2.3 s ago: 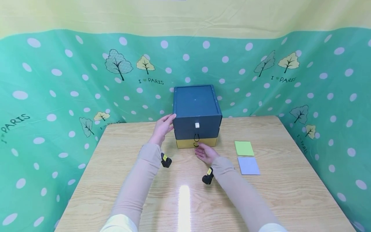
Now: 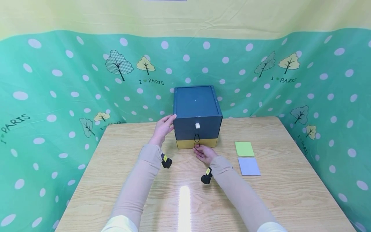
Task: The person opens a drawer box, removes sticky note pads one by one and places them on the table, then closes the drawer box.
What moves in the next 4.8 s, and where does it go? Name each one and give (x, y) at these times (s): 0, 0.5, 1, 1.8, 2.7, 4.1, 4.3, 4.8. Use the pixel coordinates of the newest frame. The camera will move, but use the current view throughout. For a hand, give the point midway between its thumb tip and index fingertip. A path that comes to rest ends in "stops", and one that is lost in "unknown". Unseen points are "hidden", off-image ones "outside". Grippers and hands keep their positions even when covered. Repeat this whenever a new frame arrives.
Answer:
right hand: (194, 148) (194, 149) (194, 150) (194, 152) (194, 155) (195, 158) (194, 161) (194, 162)

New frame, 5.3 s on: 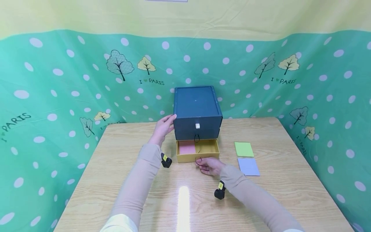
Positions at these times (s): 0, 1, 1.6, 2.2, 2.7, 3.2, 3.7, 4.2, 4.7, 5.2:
yellow drawer with black loop handle: (198, 151) (198, 153) (198, 155) (198, 155) (199, 157) (199, 158) (199, 160) (199, 161) stops
right hand: (195, 164) (196, 167) (196, 169) (197, 173) (197, 176) (197, 179) (197, 182) (198, 186) (199, 191) (199, 194)

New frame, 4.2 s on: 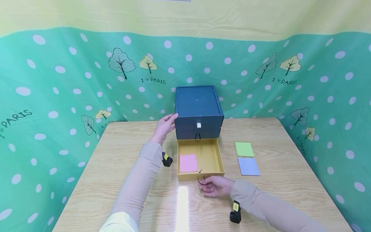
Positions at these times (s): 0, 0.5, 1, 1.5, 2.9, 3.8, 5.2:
right hand: (198, 185) (199, 190) (200, 193) (201, 196) (200, 176) (188, 160) (189, 167)

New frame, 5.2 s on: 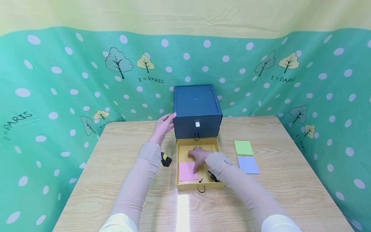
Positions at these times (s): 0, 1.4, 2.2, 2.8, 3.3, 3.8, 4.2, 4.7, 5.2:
pink sticky note pad: (188, 171) (188, 172) (188, 169) (188, 165) (189, 161) (190, 160) (194, 158) (199, 158) (206, 160)
right hand: (188, 167) (191, 171) (191, 165) (191, 158) (193, 154) (193, 153) (196, 152) (200, 151) (208, 152)

